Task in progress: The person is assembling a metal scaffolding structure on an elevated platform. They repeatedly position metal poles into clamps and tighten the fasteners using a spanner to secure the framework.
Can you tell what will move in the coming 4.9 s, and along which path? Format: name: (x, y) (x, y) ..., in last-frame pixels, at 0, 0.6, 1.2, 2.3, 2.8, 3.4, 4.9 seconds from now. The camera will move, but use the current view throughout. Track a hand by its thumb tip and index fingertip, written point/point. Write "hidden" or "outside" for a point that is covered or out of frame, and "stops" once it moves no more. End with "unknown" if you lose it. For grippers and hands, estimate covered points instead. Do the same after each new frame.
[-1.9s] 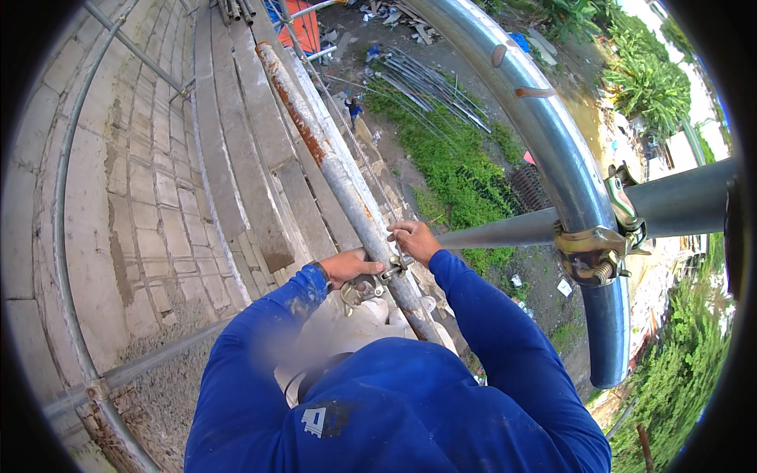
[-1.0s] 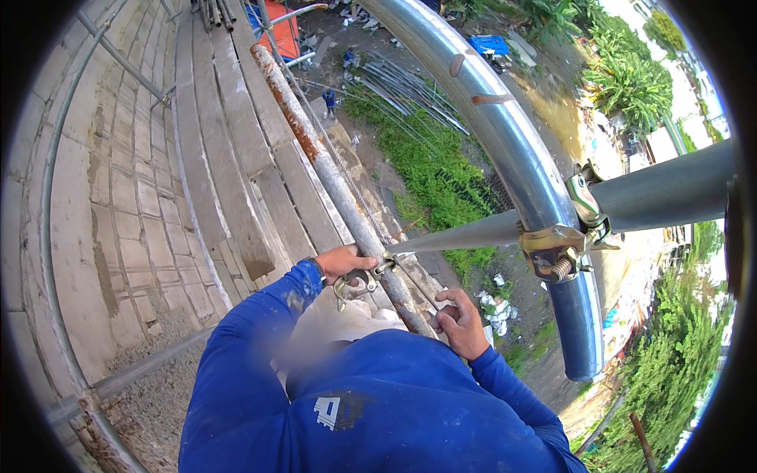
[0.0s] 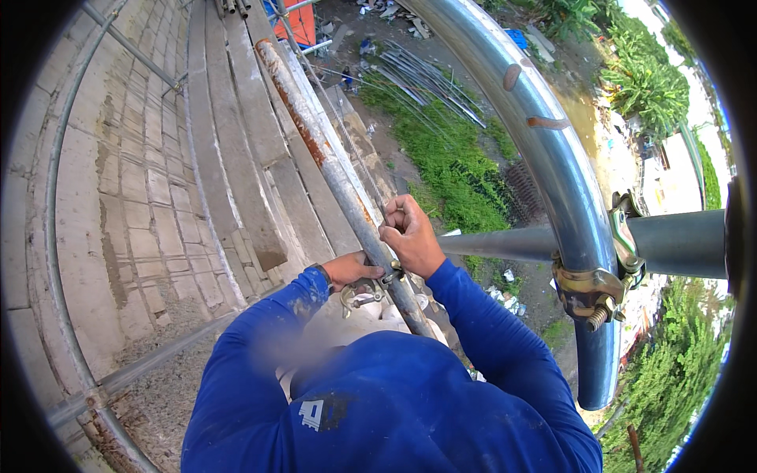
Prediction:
rusty scaffold pole: (349, 199) (354, 205) (352, 205) (356, 207) (355, 204) (356, 205) (388, 218)
metal swivel clamp: (373, 287) (370, 288) (374, 288) (375, 287) (377, 283) (370, 288) (347, 333)
dark metal spanner: (394, 236) (429, 305) (397, 248) (433, 284) (424, 264) (418, 304) (425, 274)
left hand: (386, 270)/(389, 266) (385, 270)/(384, 270) (386, 272)/(388, 268) (387, 272)/(390, 269) (386, 271)/(390, 266) (381, 272)/(385, 271) (339, 336)/(342, 326)
right hand: (385, 229)/(385, 219) (441, 325)/(440, 320) (395, 237)/(386, 234) (417, 282)/(422, 275) (417, 269)/(415, 266) (399, 317)/(416, 295) (410, 284)/(424, 269)

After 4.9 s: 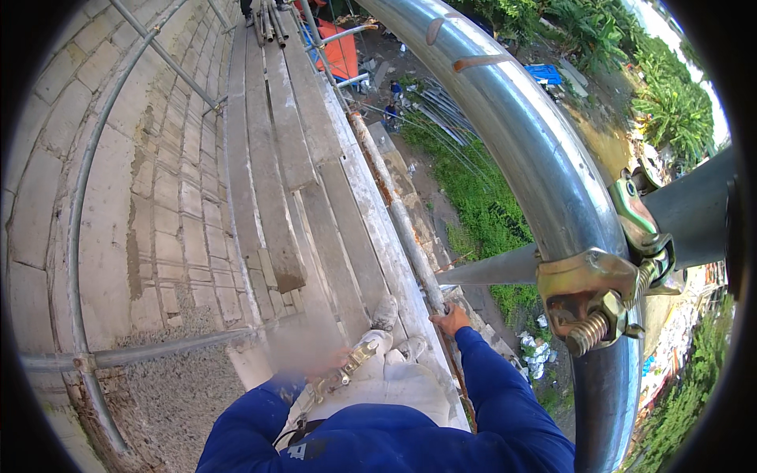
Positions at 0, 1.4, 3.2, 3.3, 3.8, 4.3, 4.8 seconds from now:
rusty scaffold pole: (414, 248) (412, 212) stops
metal swivel clamp: (355, 359) (407, 329) hidden hidden hidden (491, 285) (487, 277)
dark metal spanner: (447, 310) (466, 331) (489, 293) (491, 293) (461, 321) (490, 317) (499, 310)
left hand: (346, 361)/(352, 352) (398, 352)/(408, 313) (453, 253)/(462, 236) (453, 254)/(461, 237) (463, 280)/(478, 257) (479, 297)/(495, 268) (479, 288)/(491, 250)
right hand: (430, 319)/(447, 305) (453, 334)/(453, 339) (488, 279)/(482, 283) (487, 280)/(481, 284) (490, 293)/(488, 295) (509, 294)/(507, 293) (506, 280)/(504, 280)

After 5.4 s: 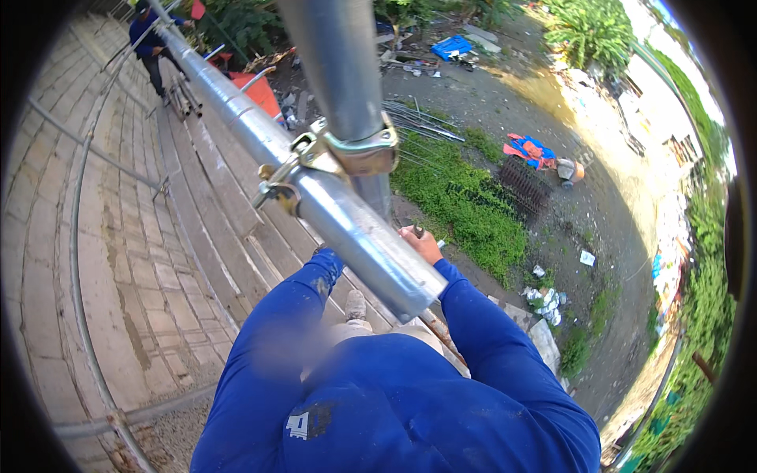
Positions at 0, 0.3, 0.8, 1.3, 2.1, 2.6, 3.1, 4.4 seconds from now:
metal swivel clamp: (384, 246) (373, 250) (386, 245) (397, 240) (403, 239) (402, 240) (402, 242) (391, 246)
dark metal spanner: (418, 233) (411, 254) (416, 268) (421, 280) (419, 277) (421, 274) (419, 280) (442, 256)
left hand: (382, 250)/(384, 233) (374, 251)/(380, 228) (381, 252)/(384, 243) (396, 257)/(398, 226) (401, 256)/(402, 225) (401, 258)/(402, 225) (399, 257)/(400, 224) (374, 249)/(377, 232)
right hand: (402, 233)/(401, 237) (395, 229)/(401, 238) (405, 233)/(411, 243) (420, 241)/(424, 249) (420, 240)/(421, 248) (422, 245)/(423, 247) (418, 241)/(421, 245) (455, 260)/(448, 254)

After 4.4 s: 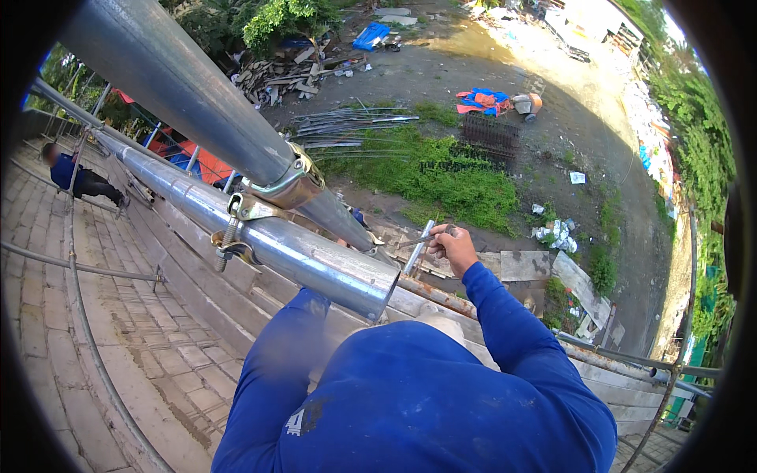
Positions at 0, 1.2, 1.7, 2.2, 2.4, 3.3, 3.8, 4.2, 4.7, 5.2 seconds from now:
metal swivel clamp: (378, 248) hidden (367, 258) stops
dark metal spanner: (426, 238) hidden (413, 244) (415, 257) (417, 242) (416, 257) (415, 258) (411, 248) (350, 205) (331, 215)
right hand: (439, 236)/(431, 234) (440, 250)/(438, 243) (424, 250)/(421, 249) (421, 257)/(418, 254) (425, 255)/(426, 252) (422, 259)/(422, 252) (427, 259)/(424, 252) (422, 249)/(412, 242) (349, 215)/(341, 208) (342, 218)/(326, 214)

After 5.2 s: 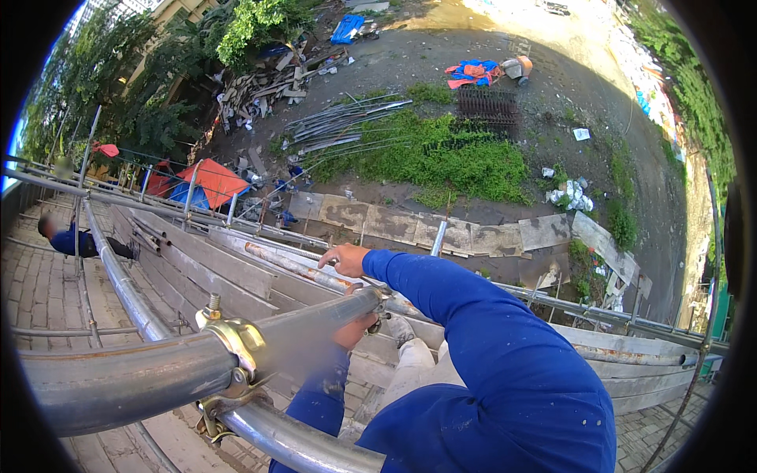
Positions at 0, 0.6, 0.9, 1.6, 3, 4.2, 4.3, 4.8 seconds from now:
rusty scaffold pole: (402, 307) (402, 307) (402, 307) (442, 319) (402, 363) (402, 344) (405, 337) (384, 318)
dark metal spanner: (331, 261) (356, 269) (348, 255) (445, 291) (431, 363) (443, 344) (442, 335) (450, 329)
left hand: (377, 315)/(369, 285) (370, 320)/(361, 289) (372, 318)/(362, 285) (364, 322)/(352, 309) (373, 323)/(358, 313) (367, 308)/(364, 294) (365, 308)/(360, 294) (366, 337)/(358, 330)
right hand: (343, 263)/(325, 262) (359, 274)/(348, 273) (355, 264)/(343, 253) (440, 301)/(443, 287) (433, 384)/(434, 360) (440, 368)/(444, 340) (442, 359)/(445, 328) (447, 351)/(451, 321)

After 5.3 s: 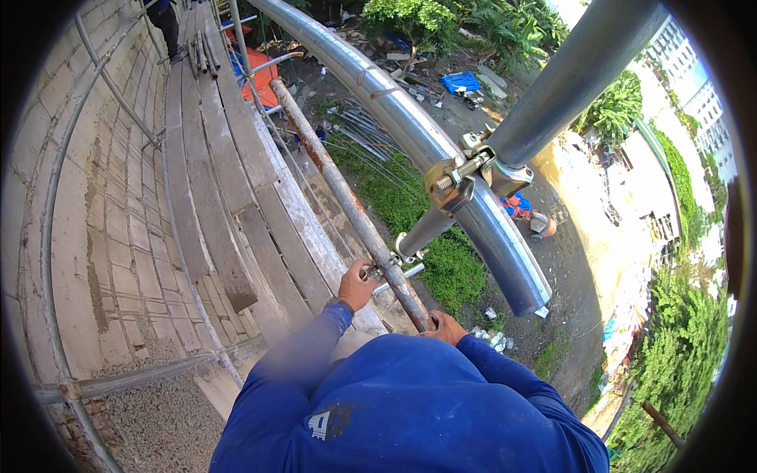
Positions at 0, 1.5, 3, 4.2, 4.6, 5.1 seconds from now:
rusty scaffold pole: (378, 248) (366, 232) (366, 240) (471, 389) (472, 385) (477, 397)
metal swivel clamp: (388, 260) (393, 258) (394, 252) (348, 248) (384, 226) (381, 227)
dark metal spanner: (432, 322) (432, 319) (429, 319) hidden (464, 311) (471, 357)
left hand: (373, 277)/(368, 265) (386, 269)/(376, 265) (380, 264)/(372, 272) (328, 230)/(341, 241) (390, 222)/(393, 238) (385, 222)/(390, 239)
right hand: (419, 334)/(428, 318) (420, 332)/(427, 319) (417, 333)/(428, 320) (396, 328)/(407, 313) (454, 312)/(464, 313) (466, 353)/(467, 358)

